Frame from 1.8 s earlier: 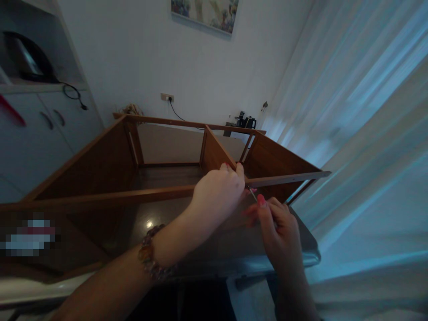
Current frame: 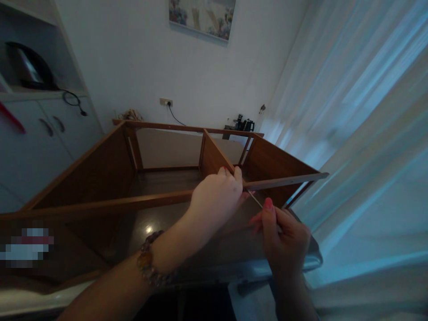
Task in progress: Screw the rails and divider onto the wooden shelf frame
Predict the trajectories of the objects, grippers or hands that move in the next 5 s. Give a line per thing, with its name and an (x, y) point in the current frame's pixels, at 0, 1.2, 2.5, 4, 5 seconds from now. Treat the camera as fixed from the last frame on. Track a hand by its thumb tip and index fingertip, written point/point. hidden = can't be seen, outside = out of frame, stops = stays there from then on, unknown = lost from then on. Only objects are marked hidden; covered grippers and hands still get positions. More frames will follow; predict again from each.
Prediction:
right hand: (263, 205)/(255, 223) (263, 205)/(262, 198) (263, 209)/(252, 214) (259, 208)/(259, 186) (256, 211)/(249, 202)

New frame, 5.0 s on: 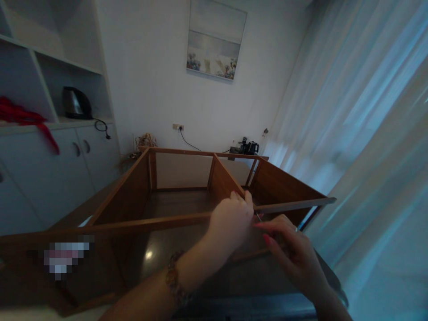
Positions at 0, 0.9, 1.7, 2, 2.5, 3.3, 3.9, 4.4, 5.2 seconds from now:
metal hex key: (260, 219) (263, 223) (264, 223) (262, 222) (264, 224) (265, 228) (261, 218) (264, 224) (264, 224)
right hand: (267, 235)/(260, 226) (272, 232)/(277, 249) (270, 243)/(264, 233) (271, 226)/(266, 211) (272, 232)/(271, 223) (276, 238)/(267, 225) (269, 229)/(262, 221) (280, 230)/(272, 219) (267, 234)/(278, 229)

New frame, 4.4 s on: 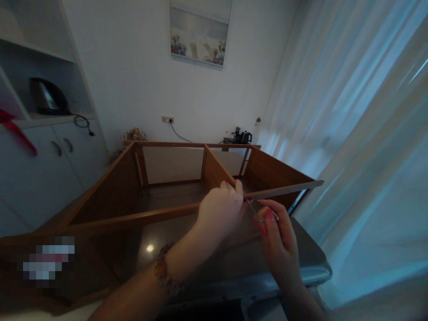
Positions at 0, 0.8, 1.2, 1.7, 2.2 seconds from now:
right hand: (269, 215)/(262, 204) (258, 220)/(268, 213) (257, 221)/(262, 217) (257, 218)/(259, 222) (260, 214)/(255, 240)

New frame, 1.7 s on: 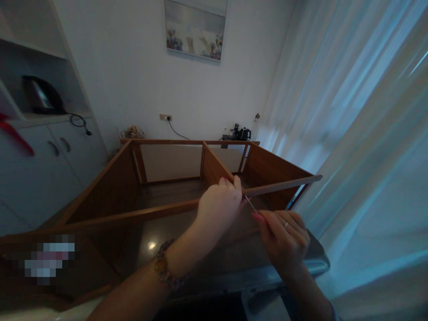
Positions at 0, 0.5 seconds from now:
right hand: (256, 213)/(257, 217) (258, 209)/(254, 235)

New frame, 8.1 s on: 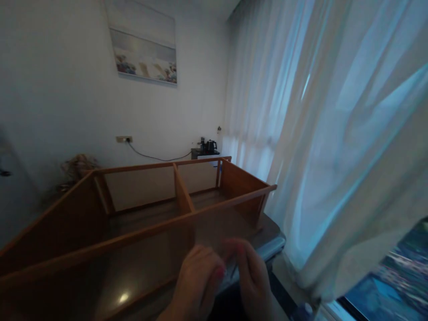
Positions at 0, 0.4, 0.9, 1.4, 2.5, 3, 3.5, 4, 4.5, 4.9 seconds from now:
left hand: (217, 270)/(221, 278) (283, 234)/(280, 241) (287, 212)/(288, 217) (290, 222)/(291, 226) (265, 195)/(261, 179) (268, 195)/(264, 188) (268, 192)/(266, 188) (268, 192)/(267, 188) (271, 189)/(266, 186) (271, 189)/(267, 186)

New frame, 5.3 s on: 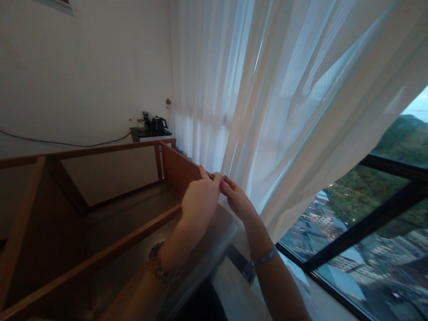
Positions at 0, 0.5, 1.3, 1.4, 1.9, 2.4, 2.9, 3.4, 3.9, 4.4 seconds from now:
metal hex key: hidden hidden hidden hidden (229, 198) (230, 195) (230, 190) (227, 188) (227, 188) (225, 193)
right hand: (222, 181)/(213, 179) (221, 181)/(214, 178) (221, 182)/(214, 177) (222, 182)/(214, 177) (231, 186)/(226, 180) (247, 192)/(237, 189) (236, 191)/(229, 196) (232, 190)/(228, 198) (230, 191)/(223, 192) (226, 192)/(224, 198)

